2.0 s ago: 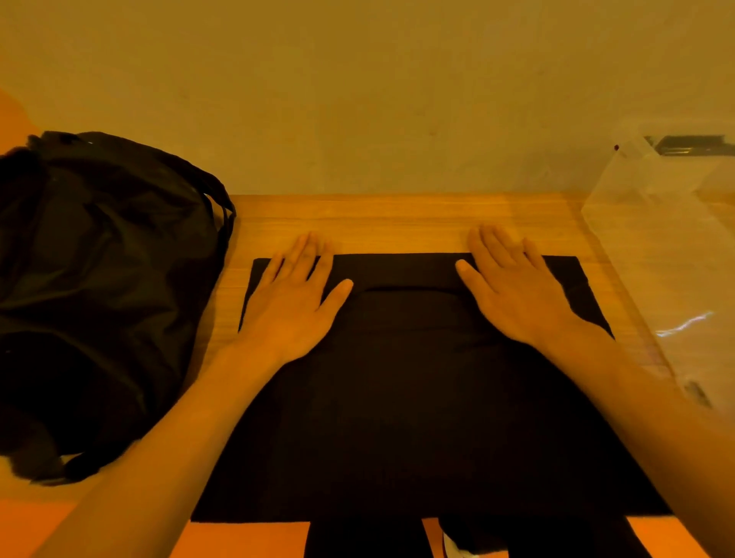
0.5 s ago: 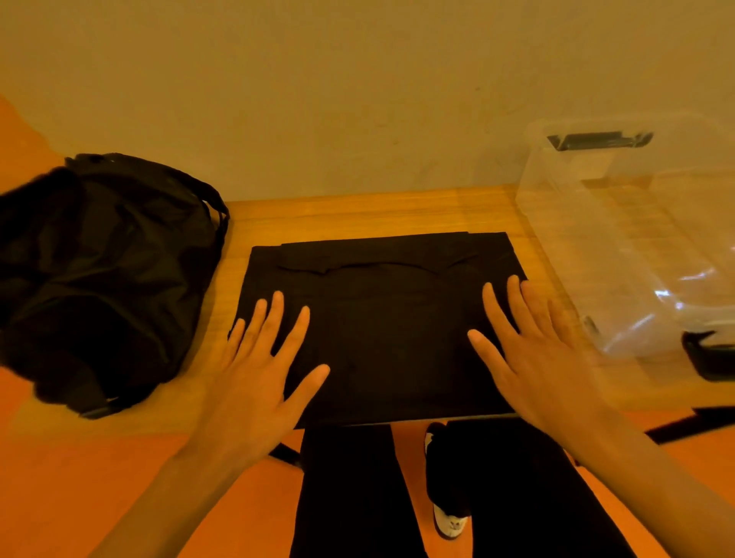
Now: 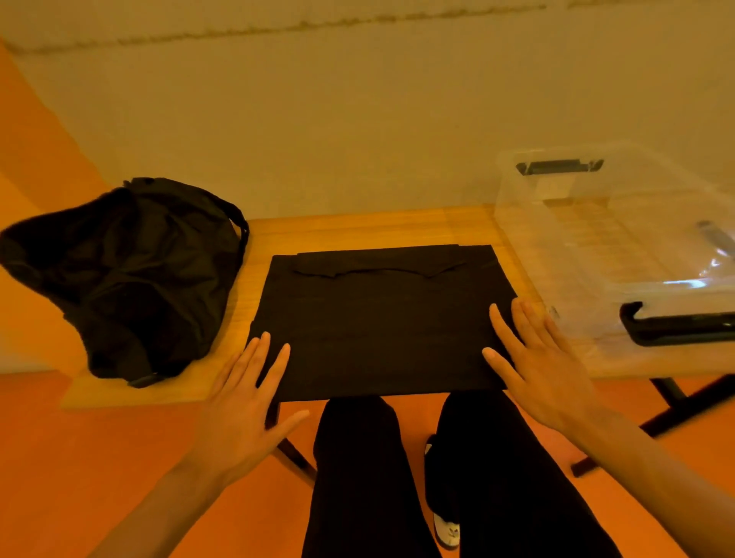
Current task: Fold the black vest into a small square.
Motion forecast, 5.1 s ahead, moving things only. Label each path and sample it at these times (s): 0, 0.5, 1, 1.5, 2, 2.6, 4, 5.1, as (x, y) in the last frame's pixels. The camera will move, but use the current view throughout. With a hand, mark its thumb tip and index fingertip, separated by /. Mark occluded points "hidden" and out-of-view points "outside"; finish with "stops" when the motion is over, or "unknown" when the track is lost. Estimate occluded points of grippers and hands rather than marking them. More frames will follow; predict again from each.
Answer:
black vest: (385, 319) (387, 317) (390, 341) (380, 316) (381, 318) (387, 320) (384, 314) (392, 308)
left hand: (310, 407)/(288, 344) (230, 422)/(251, 385) (232, 412)/(244, 390) (246, 274)/(245, 271) (264, 270)/(259, 271) (269, 280)/(270, 280) (320, 290)/(300, 260) (319, 291)/(298, 259)
right hand: (494, 344)/(499, 301) (527, 391)/(520, 368) (559, 371)/(546, 354) (513, 262)/(510, 252) (498, 258)/(497, 261) (495, 257)/(492, 261) (426, 280)/(439, 252) (465, 280)/(473, 253)

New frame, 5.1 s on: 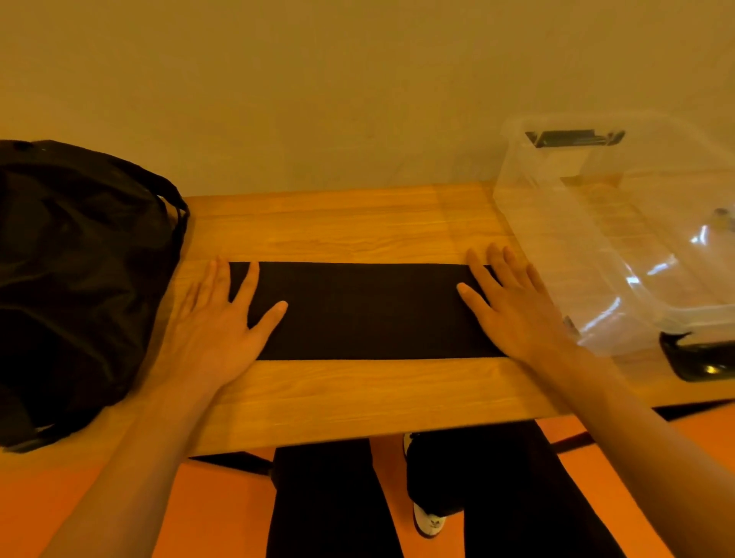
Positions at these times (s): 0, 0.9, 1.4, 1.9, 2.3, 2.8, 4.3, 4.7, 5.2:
black vest: (373, 311) (380, 309) (381, 299) (378, 293) (376, 289) (383, 287) (400, 368) (382, 318) (379, 305)
left hand: (282, 301)/(254, 256) (336, 262)/(309, 222) (368, 217)/(341, 185) (394, 231)/(385, 196) (400, 238)/(391, 194) (368, 196)/(352, 168) (354, 493)/(364, 478) (328, 305)/(330, 329) (330, 308)/(320, 306)
right hand: (466, 286)/(472, 248) (426, 337)/(444, 289) (394, 361)/(374, 295) (353, 356)/(360, 296) (348, 349)/(358, 295) (364, 357)/(373, 304) (499, 465)/(469, 440) (431, 296)/(429, 302) (433, 309)/(436, 308)

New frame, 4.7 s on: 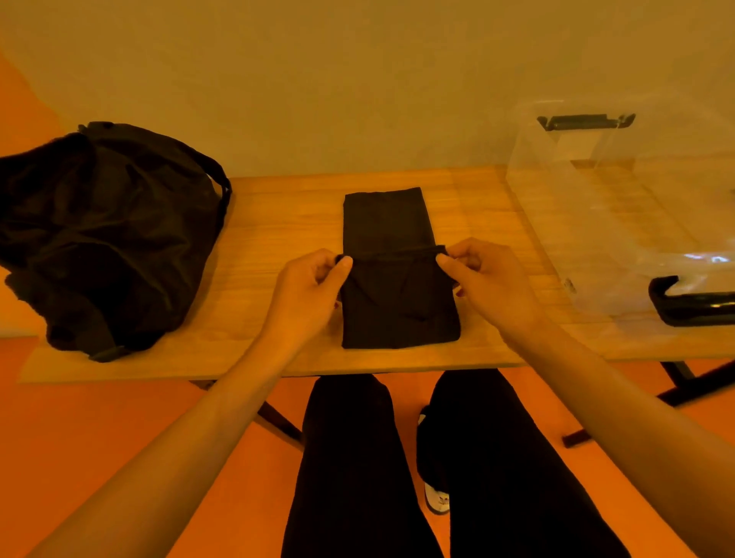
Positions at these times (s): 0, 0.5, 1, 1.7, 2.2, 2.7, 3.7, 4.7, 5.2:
left hand: (347, 256)/(348, 279) (349, 264)/(341, 264) (351, 270)/(348, 271) (348, 263)/(345, 268) (389, 300)/(367, 258) (348, 276)/(328, 234) (345, 341)/(344, 339) (351, 287)/(343, 293) (371, 304)/(360, 263)
right hand: (438, 252)/(436, 258) (441, 267)/(443, 269) (422, 269)/(424, 263) (426, 260)/(426, 258) (405, 285)/(412, 249) (444, 275)/(448, 241) (449, 329)/(459, 340) (344, 257)/(348, 258) (395, 306)/(415, 260)

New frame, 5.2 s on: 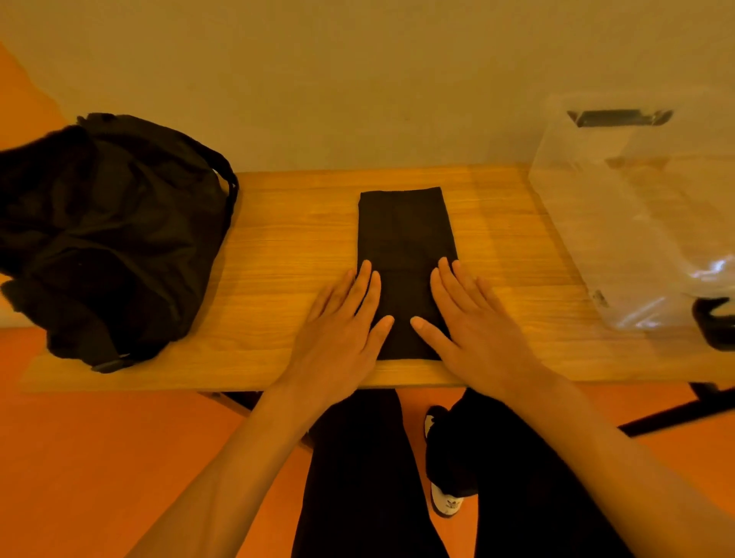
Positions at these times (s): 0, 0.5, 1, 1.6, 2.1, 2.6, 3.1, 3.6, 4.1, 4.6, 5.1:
black vest: (408, 273) (410, 276) (415, 293) (413, 286) (413, 290) (415, 297) stops
left hand: (389, 316)/(376, 269) (368, 221)/(352, 210) (380, 205)/(357, 202) (382, 187)/(376, 180) (371, 232)/(373, 212) (361, 269)/(374, 253) (344, 267)/(371, 249) (380, 243)/(381, 240) (388, 197)/(393, 189) (388, 214)/(386, 194) (386, 235)/(376, 204)
right hand: (414, 317)/(434, 266) (434, 199)/(449, 198) (418, 197)/(440, 187) (420, 192)/(433, 195) (444, 239)/(440, 229) (459, 268)/(442, 260) (474, 266)/(446, 254) (448, 231)/(446, 226) (440, 194)/(428, 189) (430, 217)/(438, 196) (454, 233)/(462, 207)

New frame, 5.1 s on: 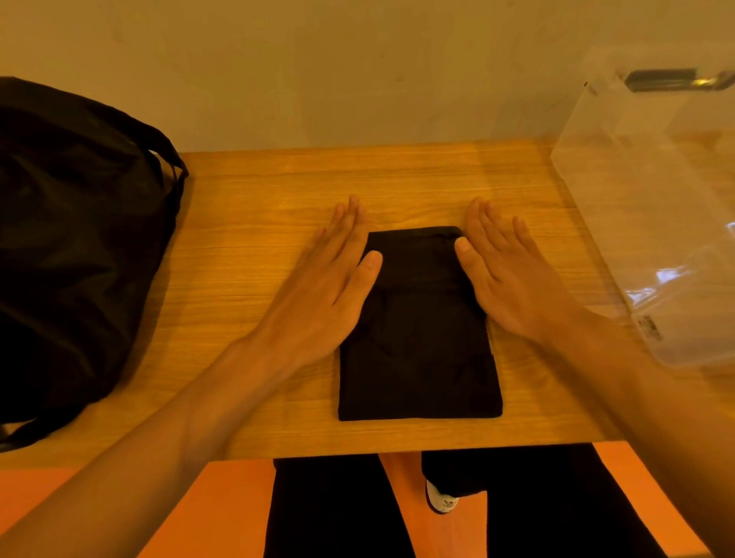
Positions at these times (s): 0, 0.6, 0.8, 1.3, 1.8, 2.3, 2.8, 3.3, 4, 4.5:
black vest: (416, 322) (412, 325) (413, 329) (417, 362) (437, 394) (412, 323) (410, 323) (408, 325) (408, 333) (400, 332)
left hand: (376, 253)/(363, 203) (390, 370)/(348, 293) (393, 430)/(374, 371) (362, 447)/(360, 429) (379, 435)/(379, 403) (354, 271)/(352, 271) (334, 280)/(328, 286) (366, 372)/(343, 356) (322, 291)/(322, 259) (354, 323)/(335, 261)
right hand: (464, 243)/(472, 202) (462, 334)/(485, 270) (462, 420)/(460, 358) (488, 457)/(470, 418) (530, 399)/(508, 363) (453, 264)/(445, 252) (456, 268)/(448, 262) (460, 310)/(473, 284) (452, 286)/(459, 241) (436, 305)/(439, 241)

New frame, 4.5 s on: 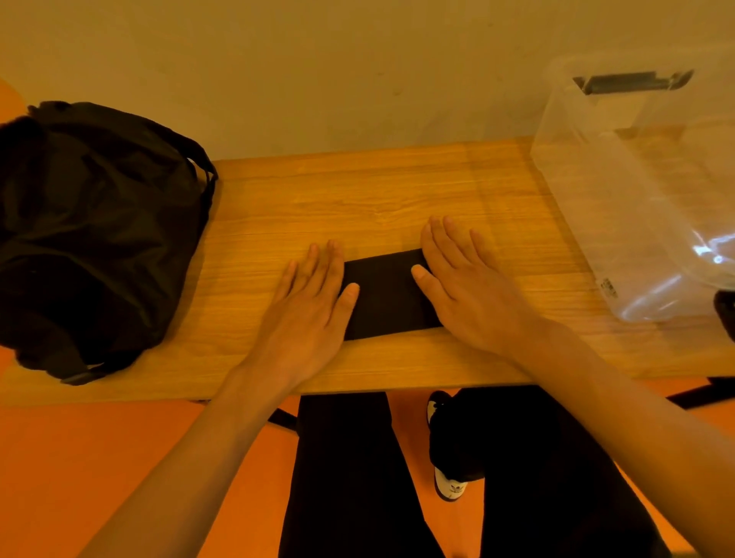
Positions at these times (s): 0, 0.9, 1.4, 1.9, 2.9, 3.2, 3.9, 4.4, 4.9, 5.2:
black vest: (393, 295) (405, 293) (403, 294) (402, 292) (456, 249) (455, 244) (507, 179) (519, 173) (512, 173) (512, 173)
left hand: (353, 285)/(339, 239) (399, 285)/(370, 235) (399, 286)/(368, 237) (353, 254)/(337, 253) (429, 190)/(422, 181) (431, 286)/(433, 236) (473, 193)/(468, 154) (508, 163)/(521, 143) (476, 151)/(468, 129) (370, 197)/(357, 172)
right hand: (419, 267)/(426, 221) (412, 260)/(421, 222) (412, 262)/(422, 223) (440, 231)/(436, 221) (490, 248)/(514, 227) (457, 305)/(461, 268) (475, 224)/(507, 189) (488, 201)/(515, 180) (448, 258)/(480, 210) (386, 259)/(414, 207)

